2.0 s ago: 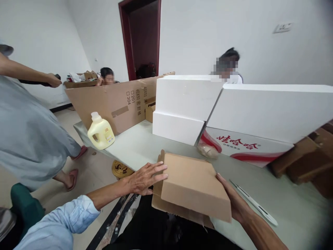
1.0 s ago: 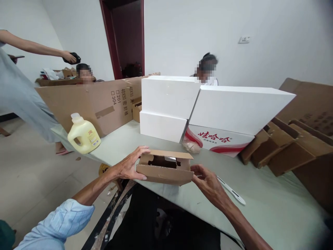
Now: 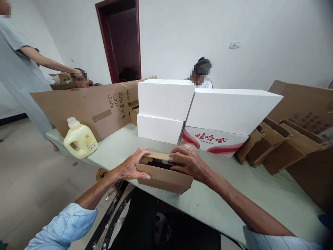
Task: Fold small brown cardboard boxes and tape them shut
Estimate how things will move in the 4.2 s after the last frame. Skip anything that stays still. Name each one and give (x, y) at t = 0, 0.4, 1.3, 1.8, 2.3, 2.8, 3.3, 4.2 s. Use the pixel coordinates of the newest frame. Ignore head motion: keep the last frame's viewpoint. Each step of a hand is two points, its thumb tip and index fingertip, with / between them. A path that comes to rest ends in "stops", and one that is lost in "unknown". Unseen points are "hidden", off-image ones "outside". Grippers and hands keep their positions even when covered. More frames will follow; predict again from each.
small brown cardboard box: (164, 173) (164, 174) (165, 177) (166, 177) (166, 179) (149, 164) stops
clear tape strip: hidden hidden (173, 159) (174, 150) (189, 150) (210, 162) (206, 151) hidden
left hand: (150, 178)/(152, 155) (149, 172)/(152, 156) (149, 166)/(155, 163) (150, 169)/(153, 166) (148, 197)/(158, 167) (135, 172)/(143, 153) (133, 173)/(141, 155) (133, 173)/(141, 156)
right hand: (171, 164)/(168, 159) (172, 157)/(173, 164) (173, 156)/(174, 162) (178, 149)/(176, 154) (193, 149)/(188, 151) (216, 162)/(210, 164) (205, 152)/(201, 151) (193, 152)/(191, 150)

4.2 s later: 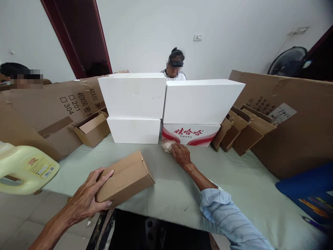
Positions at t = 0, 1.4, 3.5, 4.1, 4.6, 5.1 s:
small brown cardboard box: (125, 180) (125, 180) (140, 188) (137, 193) (135, 190) (143, 189)
left hand: (106, 195)/(113, 171) (106, 196)/(113, 171) (116, 185)/(126, 176) (118, 186)/(128, 173) (115, 197)/(122, 178) (106, 213)/(112, 173)
right hand: (173, 148)/(171, 147) (169, 153)/(169, 143) (191, 225)/(171, 195) (158, 206)/(155, 209) (153, 201)/(150, 191) (168, 191)/(173, 171)

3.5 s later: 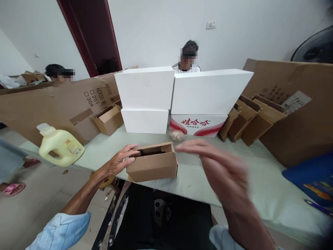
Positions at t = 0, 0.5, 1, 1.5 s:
left hand: (134, 158)/(140, 154) (135, 159)/(142, 151) (133, 167)/(138, 155) (127, 176)/(129, 150)
right hand: (190, 169)/(177, 156) (167, 171)/(164, 173) (163, 169)/(160, 162) (175, 163)/(179, 149)

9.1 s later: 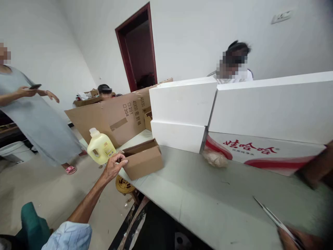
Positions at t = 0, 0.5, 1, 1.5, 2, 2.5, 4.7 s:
small brown cardboard box: (143, 160) (173, 190) (180, 193) (190, 198) (192, 207) (183, 198) (181, 202)
clear tape strip: hidden hidden hidden hidden (191, 199) (191, 199) (217, 168)
left hand: (126, 160)/(123, 163) (150, 184)/(147, 187) (155, 207)/(158, 174) (151, 208)/(159, 180) (156, 223)/(160, 172) (155, 212)/(157, 173) (156, 203)/(169, 188)

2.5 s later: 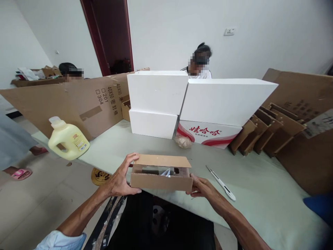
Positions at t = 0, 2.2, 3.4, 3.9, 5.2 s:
small brown cardboard box: (161, 174) (160, 177) (153, 171) stops
clear tape strip: (166, 172) (188, 146) (183, 141) hidden hidden
left hand: (138, 190)/(139, 157) (138, 183)/(150, 168) (131, 180)/(144, 161) (132, 180)/(145, 159) (135, 163)/(141, 157)
right hand: (190, 172)/(183, 182) (181, 149)/(179, 154) (185, 140)/(183, 141) (181, 145)/(181, 139) (176, 180)/(175, 178)

